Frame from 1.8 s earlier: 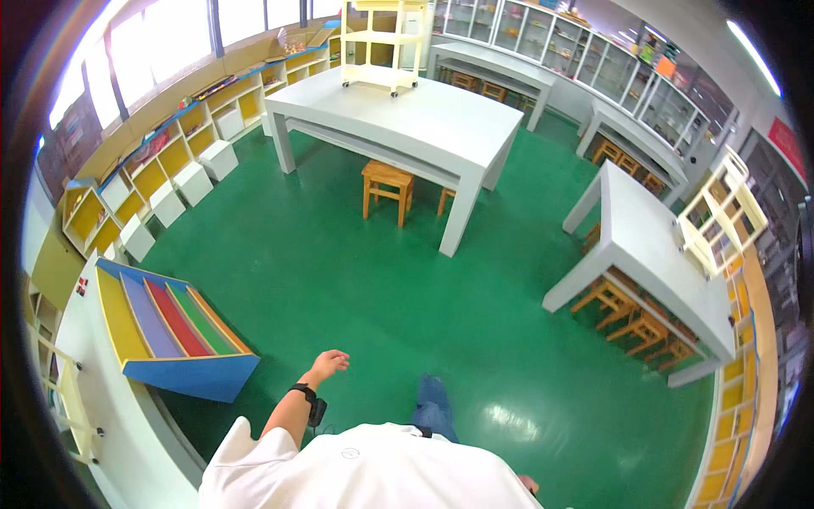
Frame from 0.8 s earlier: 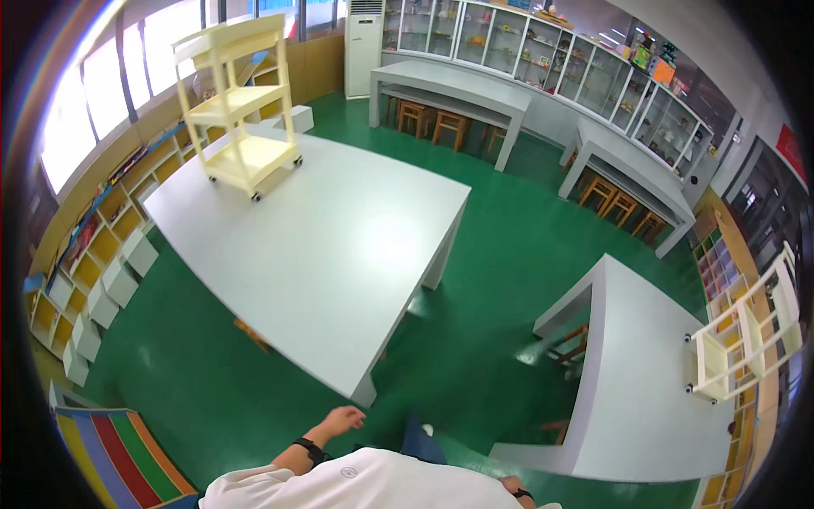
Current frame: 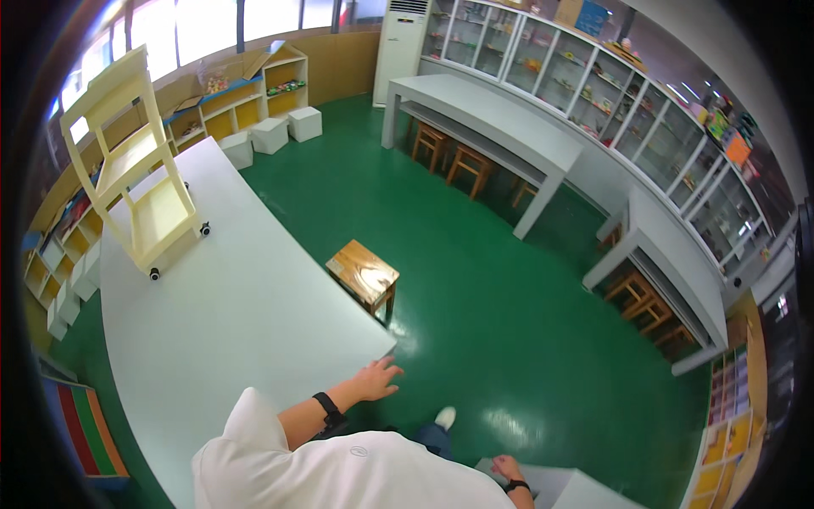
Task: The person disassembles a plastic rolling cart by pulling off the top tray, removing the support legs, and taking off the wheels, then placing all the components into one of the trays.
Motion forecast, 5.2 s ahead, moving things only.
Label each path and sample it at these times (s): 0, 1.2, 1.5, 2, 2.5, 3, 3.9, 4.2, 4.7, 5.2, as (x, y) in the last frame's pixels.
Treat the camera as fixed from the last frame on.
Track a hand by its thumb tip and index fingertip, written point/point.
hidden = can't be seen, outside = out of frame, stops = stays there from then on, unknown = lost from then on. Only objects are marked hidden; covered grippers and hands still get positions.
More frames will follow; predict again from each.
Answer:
cream plastic rolling cart: (144, 188) (144, 188) (144, 188) (144, 188) (133, 184) (165, 131) (167, 121) (170, 121) (172, 116) (183, 110)
cream support leg: hidden hidden hidden (151, 90) (138, 97) (171, 67) (167, 70) (168, 71) stops
cream support leg: hidden hidden hidden hidden hidden (149, 99) (157, 86) (159, 86) (159, 84) (169, 72)
left hand: (394, 394)/(401, 377) (320, 303)/(312, 312) (317, 217)/(317, 225) (171, 145)/(163, 155) (123, 153)/(127, 162) (145, 75)/(133, 84) (140, 65)/(132, 83) (141, 61)/(141, 82) (145, 56)/(132, 66) (170, 50)/(162, 41)
right hand: (492, 459)/(491, 462) (372, 182)/(373, 185) (296, 165)/(296, 168) (192, 142)/(184, 143) (144, 150)/(133, 149) (158, 90)/(154, 90) (151, 59)/(143, 73) (152, 58)/(144, 73) (152, 51)/(147, 67) (171, 48)/(164, 57)

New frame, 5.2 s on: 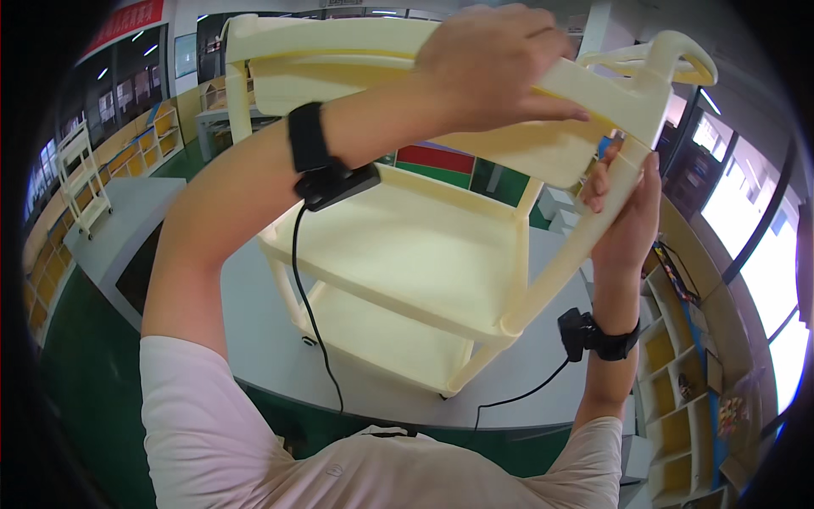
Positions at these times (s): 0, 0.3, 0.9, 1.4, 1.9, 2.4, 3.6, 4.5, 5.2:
cream plastic rolling cart: (397, 277) (395, 264) (380, 250) (368, 251) (366, 253) (401, 238) (442, 260) (420, 266) (429, 268)
cream top tray: (439, 57) (448, 52) (408, 33) (398, 37) (394, 32) (425, 45) (496, 67) (514, 63) (546, 29)
cream plastic drawer bin: (464, 134) (439, 117) (375, 93) (364, 90) (361, 86) (432, 87) (484, 106) (485, 99) (501, 60)
cream cart handle: (655, 57) (650, 44) (578, 5) outside outside outside hidden hidden hidden
cream support leg: (529, 197) (526, 196) (521, 195) (504, 201) (502, 201) (346, 172) (295, 150) (304, 183) (301, 154)
cream support leg: (370, 139) (382, 139) (450, 144) (447, 141) (454, 137) (544, 152) (604, 229) (609, 228) (602, 233)
left hand: (578, 117)/(550, 49) (471, 78)/(466, 16) (222, 51)/(245, 19) (263, 57)/(239, 22) (274, 53)/(250, 23) (261, 59)/(291, 74) (282, 53)/(303, 88) (506, 76)/(505, 13) outside
right hand: (652, 155)/(606, 146) (539, 190)/(560, 143) (572, 117)/(529, 113) (562, 106)/(522, 109) (563, 85)/(516, 100) (406, 144)/(414, 96) (661, 164)/(633, 162) (665, 156)/(632, 150) (664, 150)/(640, 167)

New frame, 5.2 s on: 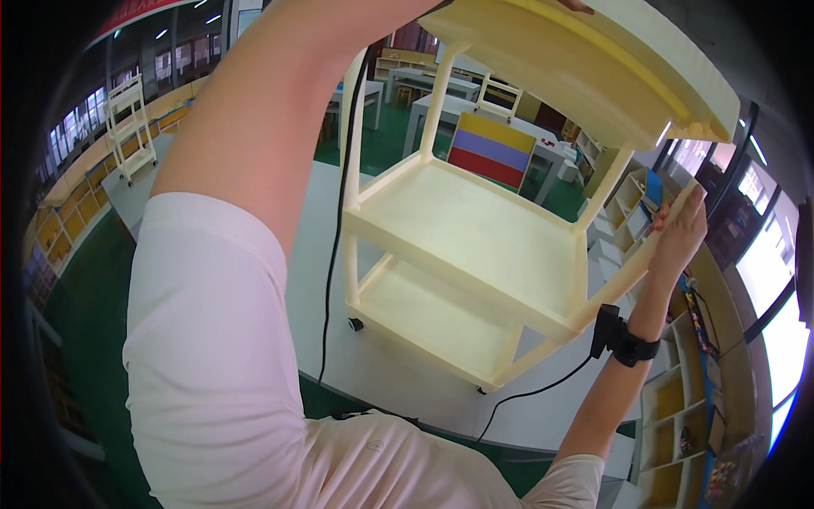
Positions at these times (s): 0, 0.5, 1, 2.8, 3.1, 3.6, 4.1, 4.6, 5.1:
cream plastic rolling cart: (458, 270) (472, 267) (461, 268) (529, 280) (533, 273) (528, 266) stops
cream top tray: (598, 51) (545, 47) outside (301, 313) (325, 331) (301, 321) (298, 316) (316, 332) (284, 343)
cream plastic drawer bin: (553, 76) (542, 67) (395, 3) hidden hidden hidden (358, 334) (388, 346) (402, 346)
cream cart handle: hidden hidden hidden (224, 253) (251, 259) (300, 215) (337, 218) (337, 225) (278, 243)
cream support leg: (351, 140) (362, 128) (370, 131) (493, 168) (502, 165) (507, 147) stops
cream support leg: (632, 265) (640, 261) (644, 262) (604, 269) (611, 268) (601, 264) stops
left hand: (583, 17)/outside outside unknown
right hand: (700, 186)/(675, 200) (694, 185)/(669, 201) (691, 191)/(678, 203) (522, 243)/(534, 234) (532, 243)/(539, 232) (374, 332)/(376, 329) (355, 331)/(348, 340) (381, 339)/(387, 352) (441, 345)/(444, 345)

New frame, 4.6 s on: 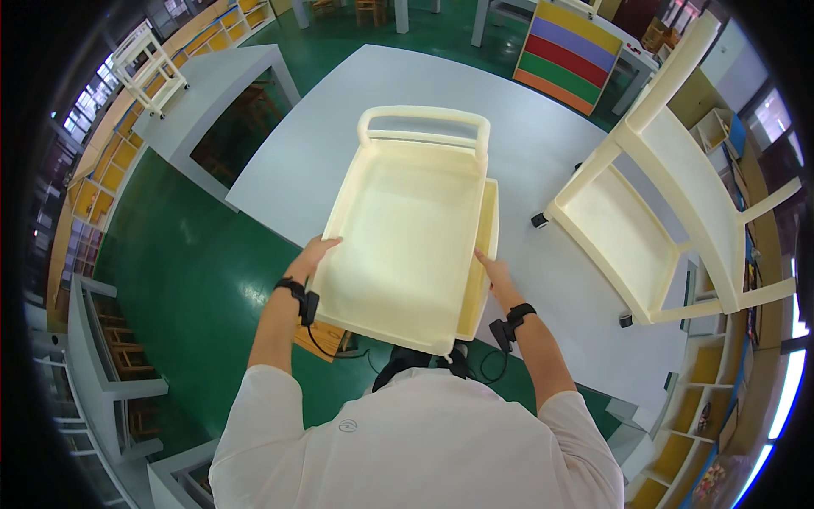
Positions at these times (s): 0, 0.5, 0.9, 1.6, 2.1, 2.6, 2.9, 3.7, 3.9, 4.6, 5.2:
cream top tray: (401, 242) (361, 252) (375, 249) (409, 262) (415, 242) (443, 224) (448, 223) (470, 268) stops
cream plastic drawer bin: (481, 258) (495, 258) (470, 235) (414, 248) (412, 234) (445, 212) (452, 210) (476, 259) stops
cream cart handle: (425, 117) (348, 140) (364, 137) (411, 136) (389, 128) (368, 138) (375, 138) (363, 206) (359, 215) (360, 214) (361, 206)
left hand: (339, 241)/(335, 241) (299, 281)/(303, 271) (323, 271)/(323, 263) (352, 263)/(350, 261) (361, 258)/(359, 257) (430, 312)/(434, 304) (363, 212)/(365, 202) (365, 297)/(368, 271) (364, 296)/(367, 284) (360, 295)/(356, 291) (356, 298)/(352, 292)
right hand: (474, 251)/(478, 263) (538, 264)/(540, 262) (525, 240)/(522, 236) (485, 249)/(485, 244) (471, 299)/(480, 274) (493, 289)/(511, 278) (488, 292)/(516, 269) (537, 291)/(540, 267) (461, 286)/(444, 269) (473, 292)/(429, 272) (470, 296)/(426, 271)

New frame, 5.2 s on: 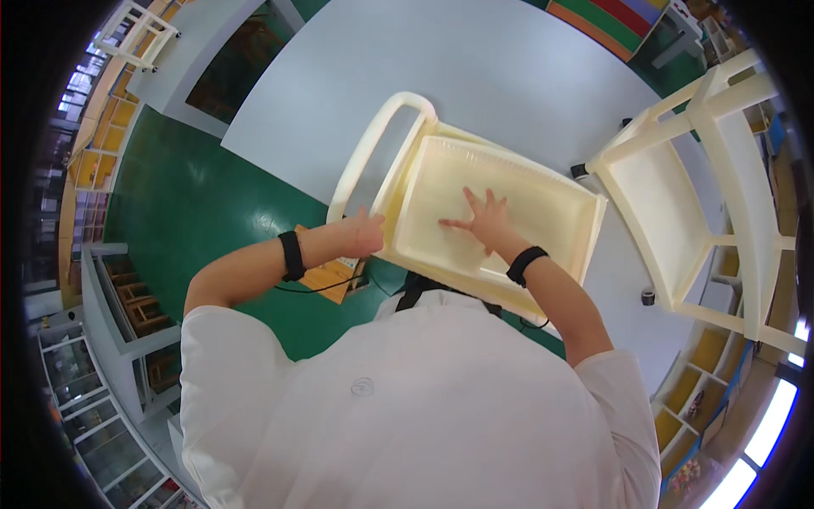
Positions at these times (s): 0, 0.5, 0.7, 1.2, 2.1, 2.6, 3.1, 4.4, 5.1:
cream cart handle: (371, 146) (371, 145) (369, 148) (368, 150) (351, 168) (351, 176) (352, 177) (442, 171) (488, 216)
left hand: (365, 250)/(361, 243) (361, 252)/(356, 243) (364, 248)/(360, 241) (367, 247)/(366, 244) (431, 118)/(438, 108) (420, 133)/(428, 121) (421, 128)/(428, 119) (367, 104)/(365, 118) (423, 179)/(408, 152)
right hand: (491, 252)/(444, 221) (486, 247)/(441, 217) (486, 247)/(440, 216) (464, 226)/(439, 218) (458, 221)/(434, 212) (458, 223)/(432, 214) (453, 226)/(435, 215) (506, 206)/(506, 198) (581, 267)/(578, 260)

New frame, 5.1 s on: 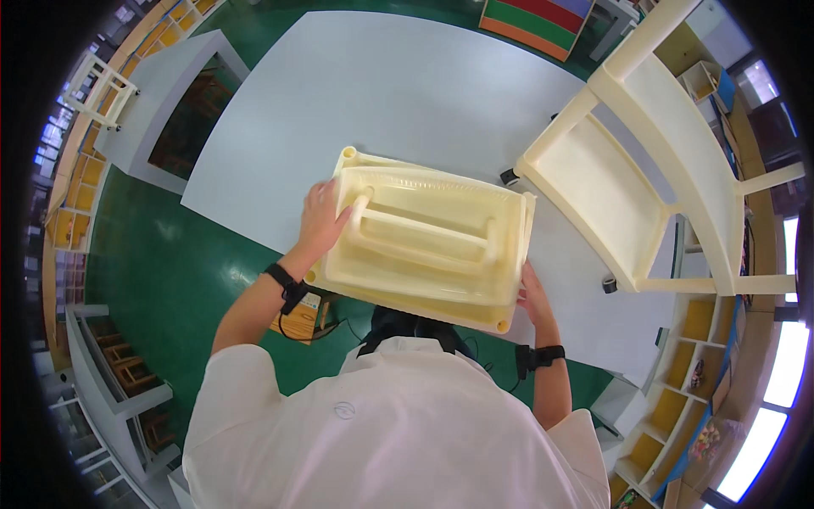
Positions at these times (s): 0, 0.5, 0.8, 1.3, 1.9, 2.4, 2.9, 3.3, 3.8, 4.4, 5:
cream plastic rolling cart: (639, 176) (639, 176) (639, 176) (651, 168) (627, 210) (609, 215) (580, 205) (584, 210) (594, 205) (607, 200) (577, 195)
cream top tray: (422, 242) (351, 208) (344, 182) (338, 195) stops
cream plastic drawer bin: (424, 239) (350, 195) (344, 172) (338, 184) stops
cream cart handle: (421, 238) (346, 193) (337, 170) (336, 196) stops
cream support leg: (651, 36) (651, 36) (651, 36) (661, 13) outside outside outside (346, 205) (316, 273) (316, 273) hidden
cream support leg: (766, 284) (766, 284) (766, 284) (787, 285) hidden hidden (755, 375) (753, 369) (776, 399) (782, 265) hidden
left hand: (353, 213)/(337, 190) (267, 220)/(262, 203) (260, 188)/(255, 179) (380, 186)/(384, 181) (567, 99)/(564, 113) (554, 116)/(516, 125) outside (314, 199)/(320, 183) (537, 200)/(554, 165) (631, 313)/(653, 243) (590, 230)/(535, 223)
right hand: (527, 269)/(525, 263) (430, 216)/(444, 188) (422, 212)/(438, 190) (673, 197)/(697, 193) (633, 275)/(663, 248) (614, 281)/(647, 240) (614, 270)/(647, 228) (623, 276)/(654, 237) (730, 350)/(753, 362) (606, 351)/(641, 309) (574, 290)/(619, 261)

